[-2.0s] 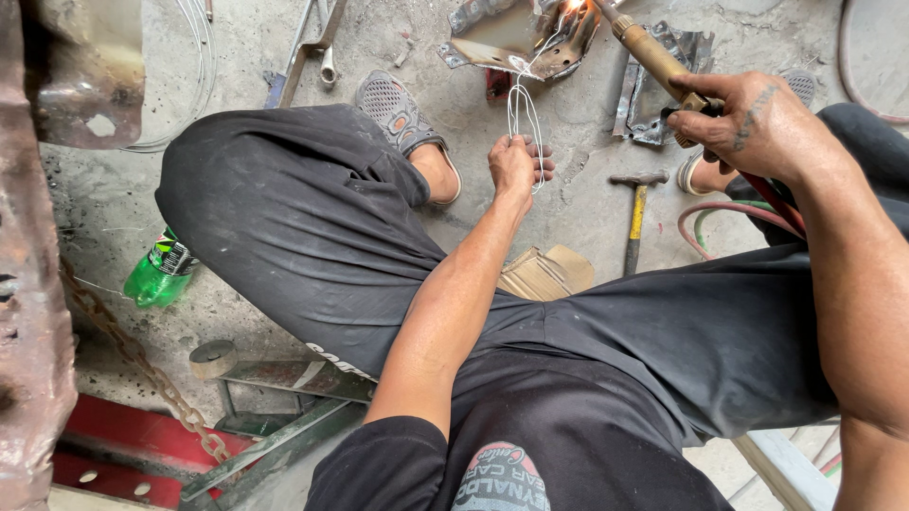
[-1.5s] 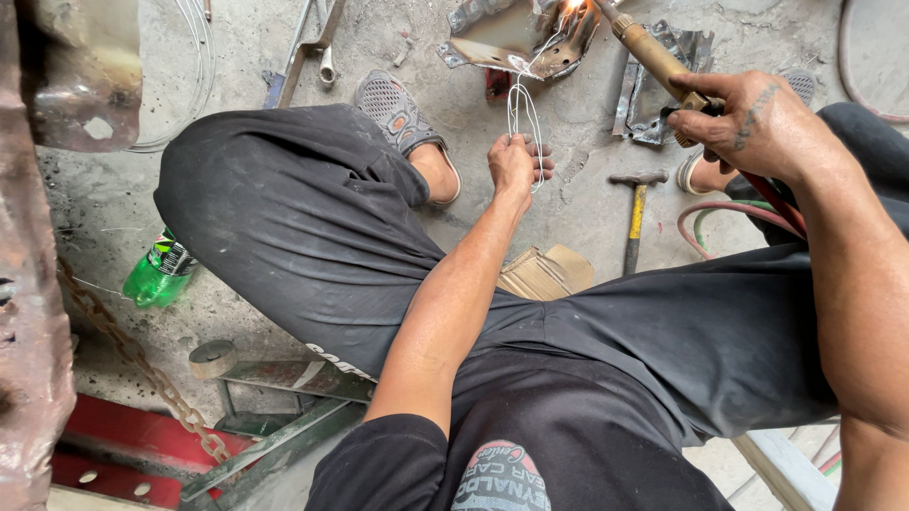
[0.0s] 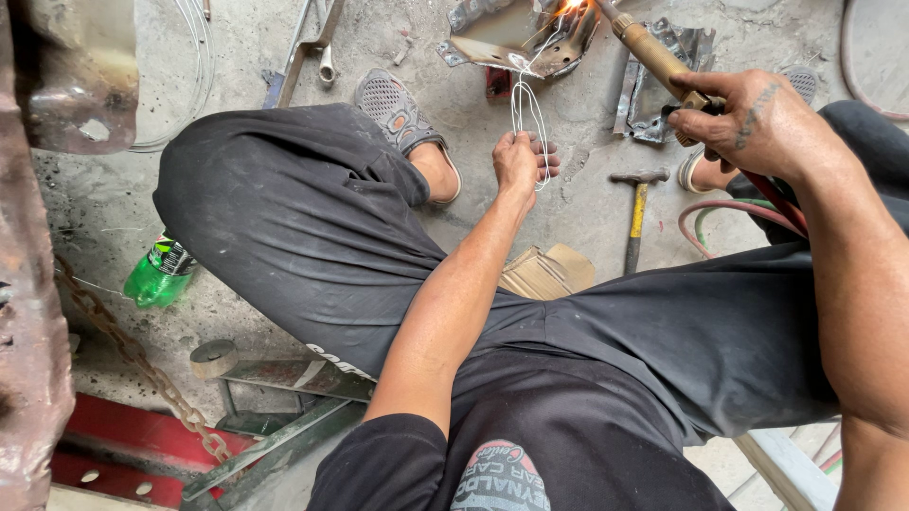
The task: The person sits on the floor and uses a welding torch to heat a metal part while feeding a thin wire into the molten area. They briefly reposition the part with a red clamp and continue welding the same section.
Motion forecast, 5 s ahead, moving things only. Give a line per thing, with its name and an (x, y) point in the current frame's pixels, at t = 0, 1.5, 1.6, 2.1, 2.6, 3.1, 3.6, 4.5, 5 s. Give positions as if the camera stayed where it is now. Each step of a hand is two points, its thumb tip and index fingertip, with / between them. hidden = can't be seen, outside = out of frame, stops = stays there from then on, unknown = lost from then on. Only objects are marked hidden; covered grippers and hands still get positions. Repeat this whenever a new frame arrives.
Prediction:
looped thin filler wire: (528, 111) (529, 112) (530, 113) (529, 113) (529, 112) (530, 111) (531, 111) (544, 109) (547, 111)
left hand: (523, 133)/(535, 135) (523, 134)/(536, 138) (524, 135)/(536, 138) (523, 135)/(536, 138) (523, 133)/(536, 137) (524, 131)/(536, 135) (525, 131)/(537, 135) (551, 139)/(555, 144) (552, 140)/(557, 146)

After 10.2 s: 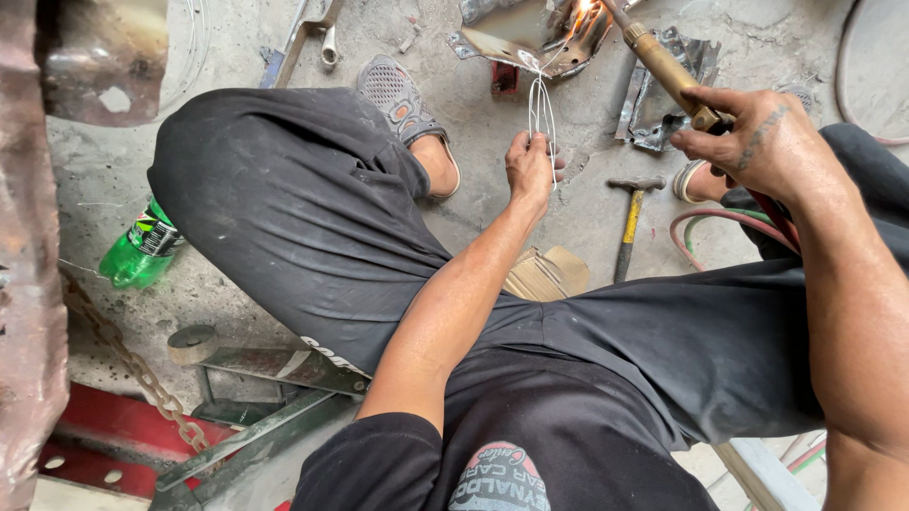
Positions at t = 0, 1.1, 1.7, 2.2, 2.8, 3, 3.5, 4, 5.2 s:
looped thin filler wire: (541, 111) (540, 97) stops
left hand: (538, 135)/(548, 140) (530, 124)/(527, 116) stops

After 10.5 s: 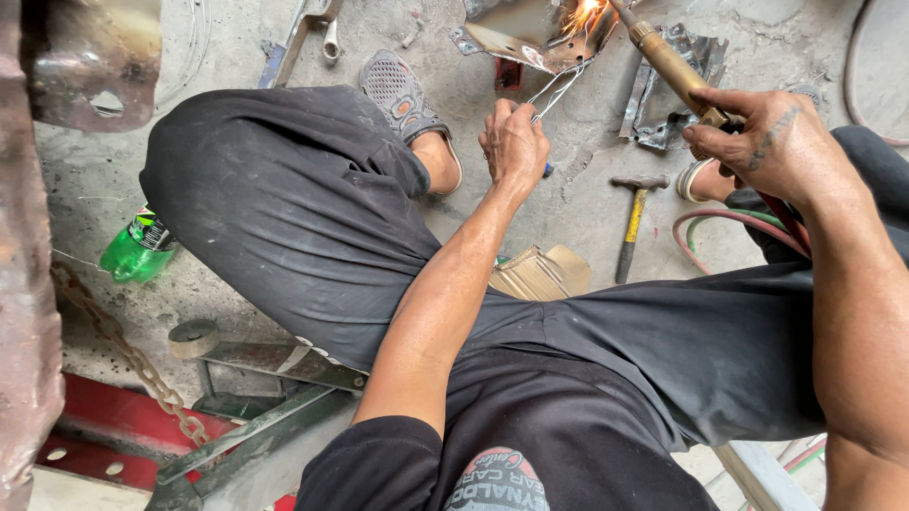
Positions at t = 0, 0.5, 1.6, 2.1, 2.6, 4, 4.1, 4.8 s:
looped thin filler wire: (545, 98) (546, 98) (545, 101) (547, 103) (552, 109) (553, 118) stops
left hand: (539, 126)/(534, 115) (539, 125)/(536, 116) (538, 130)/(534, 119) (540, 133)/(535, 124) (546, 141)/(539, 134) (556, 134)/(557, 139) stops

